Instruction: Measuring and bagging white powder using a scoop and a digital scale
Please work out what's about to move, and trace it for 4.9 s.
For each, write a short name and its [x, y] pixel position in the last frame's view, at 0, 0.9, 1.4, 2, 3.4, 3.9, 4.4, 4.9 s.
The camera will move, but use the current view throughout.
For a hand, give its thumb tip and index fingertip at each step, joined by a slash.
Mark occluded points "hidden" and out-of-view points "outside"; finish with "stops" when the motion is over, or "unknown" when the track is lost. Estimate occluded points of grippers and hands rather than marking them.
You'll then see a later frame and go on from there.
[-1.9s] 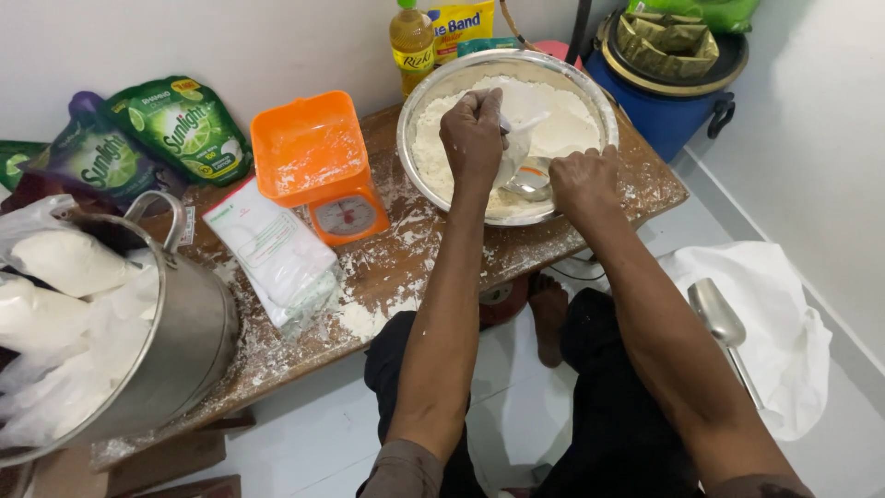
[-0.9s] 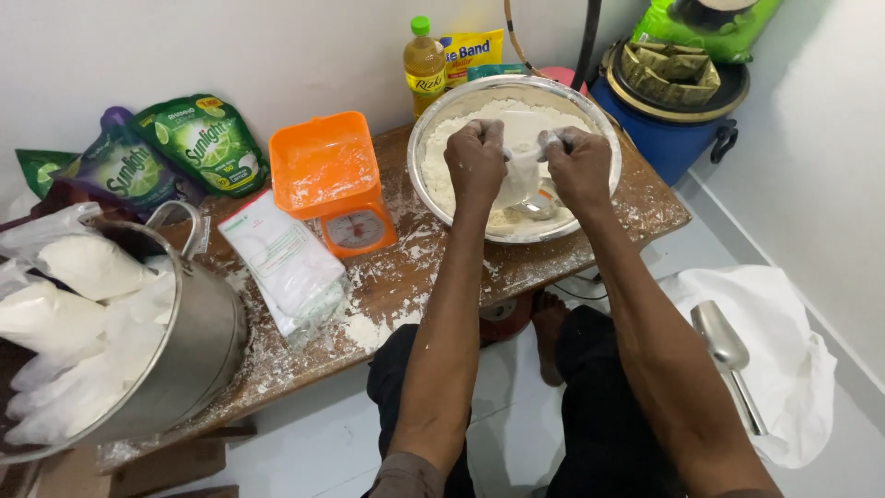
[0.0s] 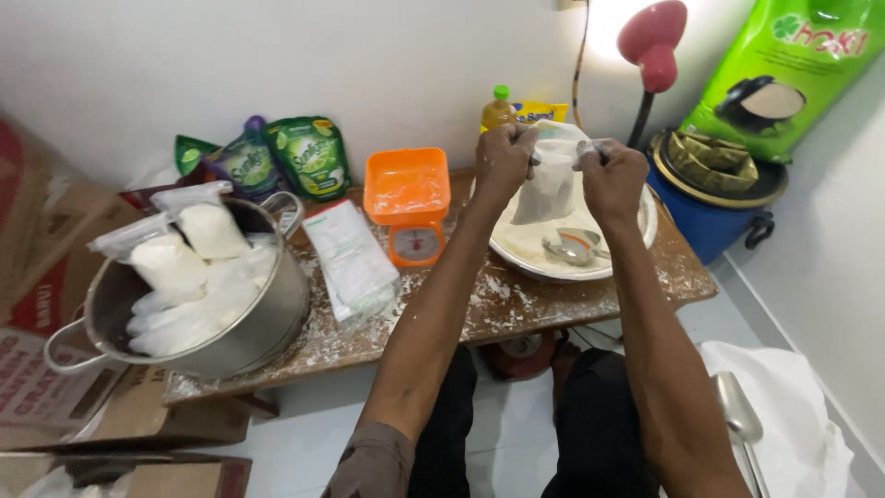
clear plastic bag of white powder: [548, 177] [383, 143] [374, 154] [378, 159] [387, 161] stops
left hand: [533, 134]/[536, 140] [354, 101]/[366, 109] [346, 123]/[356, 128] [360, 131]/[361, 144] [310, 165]/[329, 170] [316, 173]/[331, 184] [326, 173]/[335, 178] [360, 136]/[352, 146]
right hand: [583, 149]/[578, 162] [422, 117]/[418, 118] [410, 134]/[408, 144] [393, 140]/[408, 157] [467, 152]/[463, 162] [466, 166]/[462, 181] [455, 165]/[455, 172] [408, 137]/[421, 157]

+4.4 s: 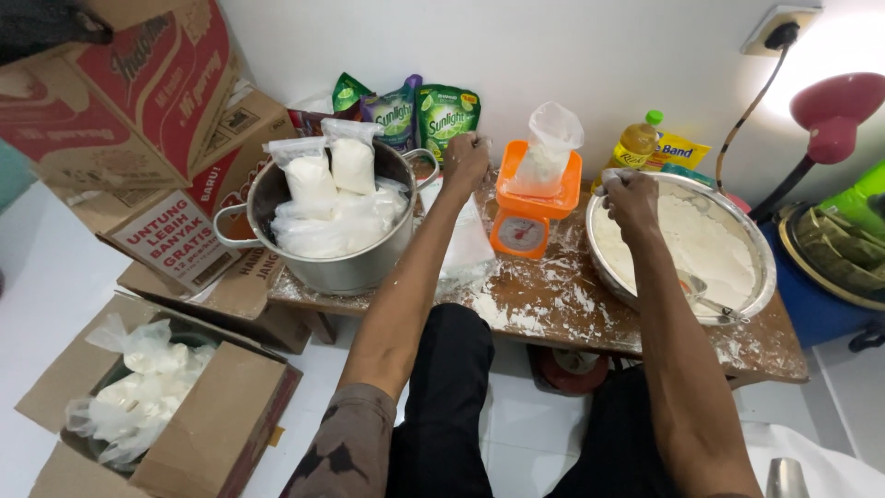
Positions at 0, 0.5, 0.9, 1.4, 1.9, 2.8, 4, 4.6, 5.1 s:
clear plastic bag of white powder: [546, 151] [544, 151] [551, 151] [580, 131] [675, 167] [746, 239] [712, 217] stops
metal scoop: [694, 290] [694, 290] [694, 290] [694, 290] [694, 290] [694, 290] [711, 284] [720, 284] [735, 292]
left hand: [486, 144]/[489, 151] [537, 119]/[518, 127] [544, 115]/[543, 125] [577, 88]/[576, 96] [677, 119]/[677, 133] [756, 195]/[749, 205] [711, 186]/[710, 197] stops
right hand: [611, 174]/[605, 180] [581, 134]/[579, 156] [584, 131]/[576, 146] [624, 114]/[612, 126] [718, 151]/[707, 157] [801, 228]/[786, 230] [745, 293]/[737, 300] [761, 302]/[750, 309] [779, 310]/[770, 324]

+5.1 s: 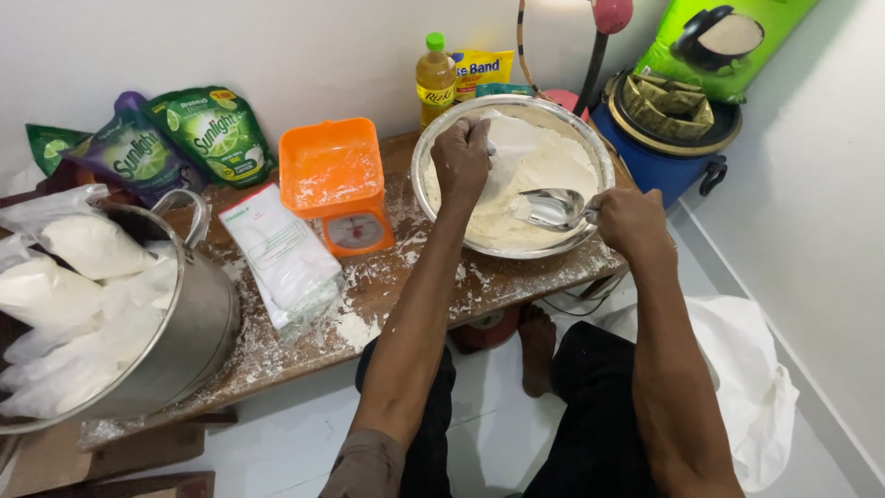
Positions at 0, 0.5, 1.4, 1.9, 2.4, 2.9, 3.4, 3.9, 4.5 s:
clear plastic bag of white powder: [503, 156] [503, 157] [519, 157] [546, 185] [555, 193] [539, 167] [527, 166] [527, 173] [529, 177]
metal scoop: [561, 209] [534, 216] [608, 184] [597, 175] [609, 157] [620, 140] [559, 196] [550, 208] [548, 209]
left hand: [487, 122]/[492, 138] [488, 123]/[492, 140] [500, 133]/[499, 133] [532, 153]/[530, 157] [543, 159]/[548, 160] [521, 136]/[525, 141] [508, 132]/[512, 143] [512, 137]/[517, 147] [514, 140]/[519, 146]
right hand: [604, 209]/[602, 224] [567, 212]/[562, 217] [667, 207]/[655, 198] [652, 170]/[650, 189] [573, 101]/[584, 123] [664, 109]/[671, 135] [595, 192]/[591, 196] [583, 209]/[580, 215] [577, 218]/[578, 219]

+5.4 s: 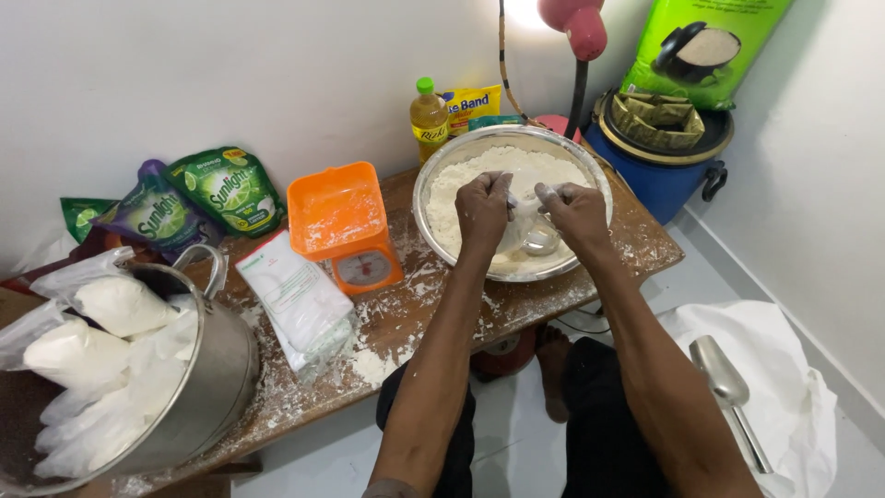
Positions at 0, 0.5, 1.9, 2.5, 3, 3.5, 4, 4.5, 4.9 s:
clear plastic bag of white powder: [521, 216] [526, 216] [411, 162] [320, 180] [325, 187] stops
left hand: [506, 178]/[511, 181] [501, 182]/[507, 186] [354, 128]/[371, 145] [244, 155]/[260, 163] [264, 168]/[275, 174] [266, 174]/[275, 177] [269, 165]/[276, 181] [270, 168]/[277, 183] [262, 164]/[274, 187]
right hand: [536, 192]/[541, 207] [550, 188]/[542, 199] [424, 129]/[420, 149] [317, 142]/[319, 162] [319, 165]/[322, 182] [316, 171]/[328, 189] [307, 168]/[336, 190] [307, 175]/[331, 198] [303, 164]/[333, 195]

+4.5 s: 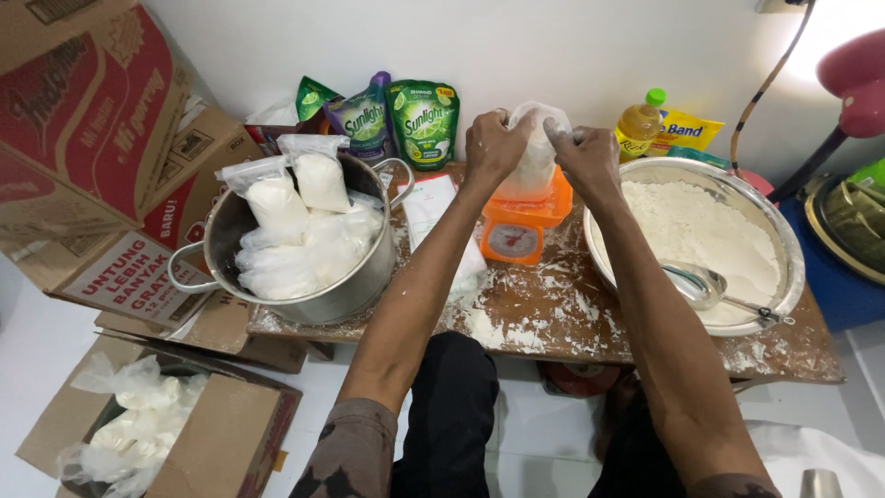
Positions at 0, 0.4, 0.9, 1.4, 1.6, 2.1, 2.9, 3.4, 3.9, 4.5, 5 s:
left hand: [531, 114]/[519, 130] [528, 108]/[516, 132] [511, 91]/[505, 139] [491, 111]/[493, 152] [468, 143]/[472, 176] [426, 235]/[436, 241] [425, 281]/[433, 294] [438, 276]/[444, 277] [441, 225]/[448, 227] [502, 117]/[490, 126] [528, 121]/[521, 119]
right hand: [553, 133]/[559, 162] [558, 122]/[564, 161] [584, 117]/[573, 159] [612, 133]/[595, 167] [642, 164]/[622, 187] [689, 269]/[677, 283] [747, 326]/[744, 309] [710, 296]/[702, 299] [676, 257]/[662, 270] [604, 139]/[602, 161] [571, 135]/[567, 149]

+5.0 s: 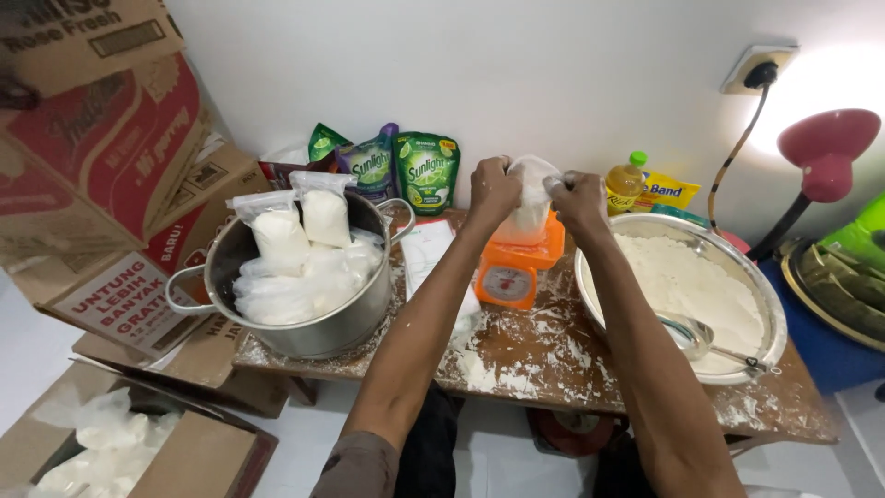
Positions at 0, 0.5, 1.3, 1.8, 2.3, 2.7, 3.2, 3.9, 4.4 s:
clear plastic bag of white powder: [528, 202] [539, 185] [546, 318] [547, 332] [543, 323] [539, 321] [541, 333] [540, 322] [542, 323]
left hand: [518, 168]/[512, 167] [543, 139]/[541, 143] [546, 284]/[547, 275] [536, 294]/[542, 275] [534, 299]/[533, 300] [527, 303]/[530, 297] [547, 305]/[537, 311] [538, 292]/[543, 289] [531, 293]/[544, 292]
right hand: [556, 182]/[552, 194] [579, 162]/[576, 173] [583, 303]/[591, 309] [577, 312]/[580, 297] [572, 308]/[569, 299] [574, 305]/[570, 295] [571, 308]/[569, 297] [564, 310]/[567, 299] [570, 287]/[585, 289]

